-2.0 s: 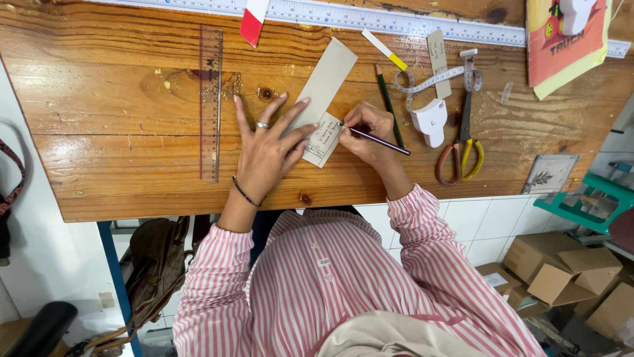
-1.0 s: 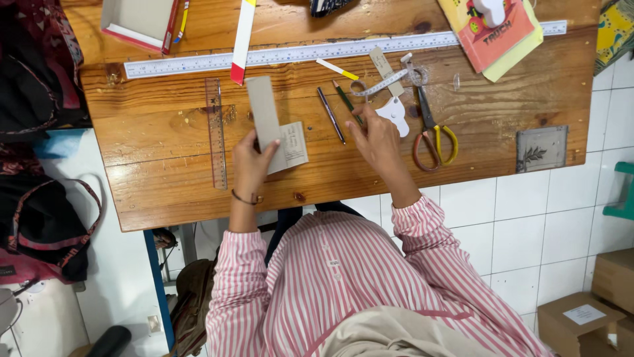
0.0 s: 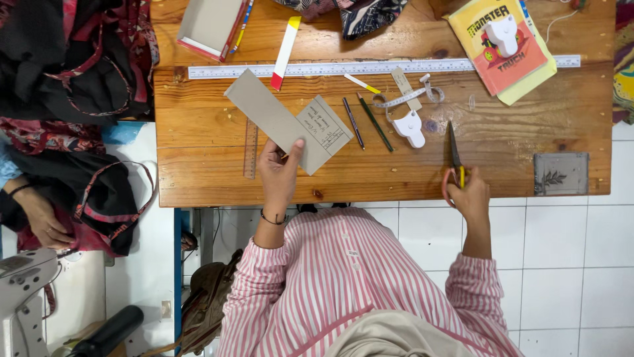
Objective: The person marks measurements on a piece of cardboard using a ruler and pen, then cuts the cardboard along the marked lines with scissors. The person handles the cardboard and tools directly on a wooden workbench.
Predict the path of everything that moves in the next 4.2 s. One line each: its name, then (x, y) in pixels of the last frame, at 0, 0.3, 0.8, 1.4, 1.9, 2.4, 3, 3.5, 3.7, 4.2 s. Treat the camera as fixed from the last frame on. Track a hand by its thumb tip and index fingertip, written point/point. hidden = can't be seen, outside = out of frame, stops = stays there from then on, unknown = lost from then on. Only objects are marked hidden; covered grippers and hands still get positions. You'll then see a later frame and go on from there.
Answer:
scissors with orange and yellow handles: (456, 167) (433, 204) (380, 200) (380, 195) (380, 194) stops
long blank cardboard strip: (275, 119) (291, 110) (300, 99) (311, 97) (315, 97) (319, 98) (323, 99) (326, 98) stops
small cardboard piece with handwriting: (326, 125) (349, 122) (367, 127) (373, 125) (376, 125) (380, 129) (385, 130) (387, 130) stops
left hand: (299, 142)/(297, 137) (319, 139)/(315, 132) (333, 140)/(325, 129) (340, 137)/(330, 128) (344, 138)/(334, 126) (347, 141)/(337, 128) (352, 143)/(342, 126) stops
right hand: (452, 185)/(464, 170) (420, 213)/(423, 200) (365, 209)/(367, 192) (362, 201)/(364, 184) (363, 198)/(364, 180) (361, 196)/(364, 179) (362, 191)/(367, 180) stops

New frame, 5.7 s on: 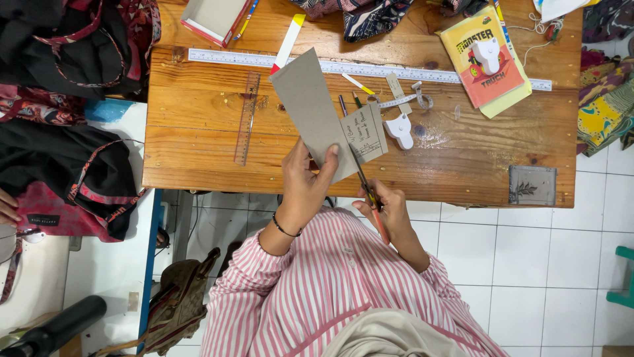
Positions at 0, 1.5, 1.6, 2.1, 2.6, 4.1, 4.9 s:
long blank cardboard strip: (312, 113) (313, 119) (314, 119) (311, 120) (313, 122) (313, 128) (313, 134)
small cardboard piece with handwriting: (365, 134) (365, 136) (365, 136) (363, 136) (365, 138) (366, 137) (370, 146)
right hand: (351, 203)/(363, 195) (351, 202)/(359, 191) (350, 201)/(360, 190) (348, 201)/(359, 192) (347, 199)/(358, 189) (346, 195)/(358, 177) (347, 192)/(359, 180)

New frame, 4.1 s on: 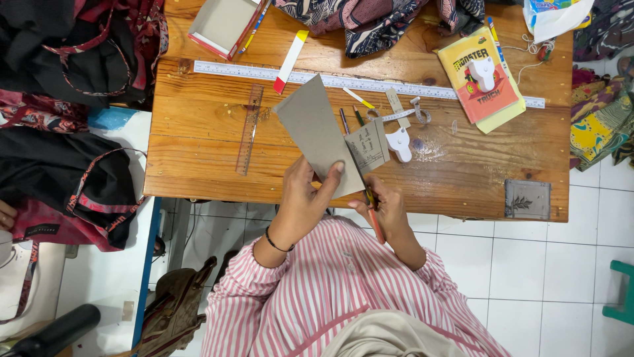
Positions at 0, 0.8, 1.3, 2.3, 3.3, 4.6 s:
scissors with orange and yellow handles: (369, 197) (371, 198) (371, 195) (358, 184) (403, 167) (371, 157)
long blank cardboard strip: (319, 136) (319, 142) (318, 138) (309, 121) (262, 128) (262, 128)
small cardboard piece with handwriting: (368, 146) (372, 154) (371, 152) (352, 133) (302, 87) (317, 134)
left hand: (340, 165)/(332, 163) (336, 150)/(330, 152) (337, 150)/(331, 150) (323, 131)/(321, 136) (305, 101)/(304, 72) (318, 145)/(319, 148)
right hand: (348, 202)/(359, 185) (348, 199)/(360, 188) (351, 199)/(359, 183) (343, 185)/(349, 172) (390, 172)/(389, 172) (350, 168)/(360, 154)

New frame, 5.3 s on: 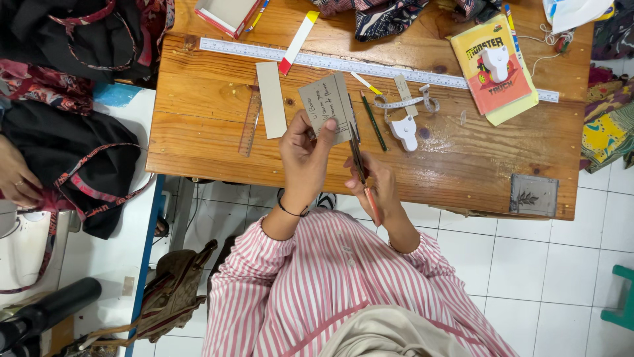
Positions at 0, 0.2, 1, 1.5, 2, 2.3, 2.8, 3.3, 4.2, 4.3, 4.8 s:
small cardboard piece with handwriting: (328, 107) (328, 109) (334, 108) (337, 112) (339, 116) (340, 117) (340, 118) (340, 118) (342, 124) (341, 124) (349, 125)
left hand: (331, 123)/(329, 124) (332, 124)/(329, 128) (338, 125)/(334, 130) (341, 127)/(336, 133) (343, 131)/(339, 138) (343, 133)/(337, 141) (343, 134)/(338, 139) (343, 132)/(339, 137) (340, 119)/(330, 128) (340, 120)/(326, 132) (349, 123)/(338, 132)
right hand: (344, 180)/(350, 166) (343, 180)/(349, 165) (344, 177)/(350, 163) (347, 179)/(354, 168) (348, 182)/(355, 169) (347, 181)/(357, 170) (348, 182)/(357, 170) (348, 181)/(357, 172) stops

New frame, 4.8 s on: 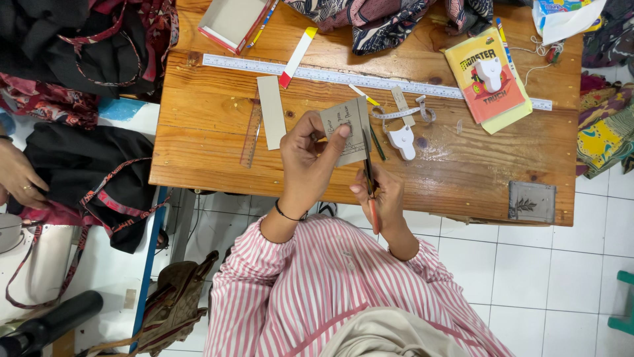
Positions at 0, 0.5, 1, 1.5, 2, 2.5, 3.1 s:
small cardboard piece with handwriting: (346, 131) (346, 132) (350, 137) (354, 142) (355, 145) (360, 150) (359, 154)
left hand: (345, 129)/(335, 138) (345, 129)/(335, 139) (350, 135)/(342, 142) (356, 141)/(346, 146) (356, 143)/(348, 147) (359, 148)/(352, 152) (360, 152)/(351, 158)
right hand: (350, 186)/(361, 177) (349, 186)/(362, 178) (351, 184)/(362, 177) (353, 182)/(363, 164) (352, 182)/(361, 166) (353, 180)/(362, 164) (356, 180)/(362, 169)

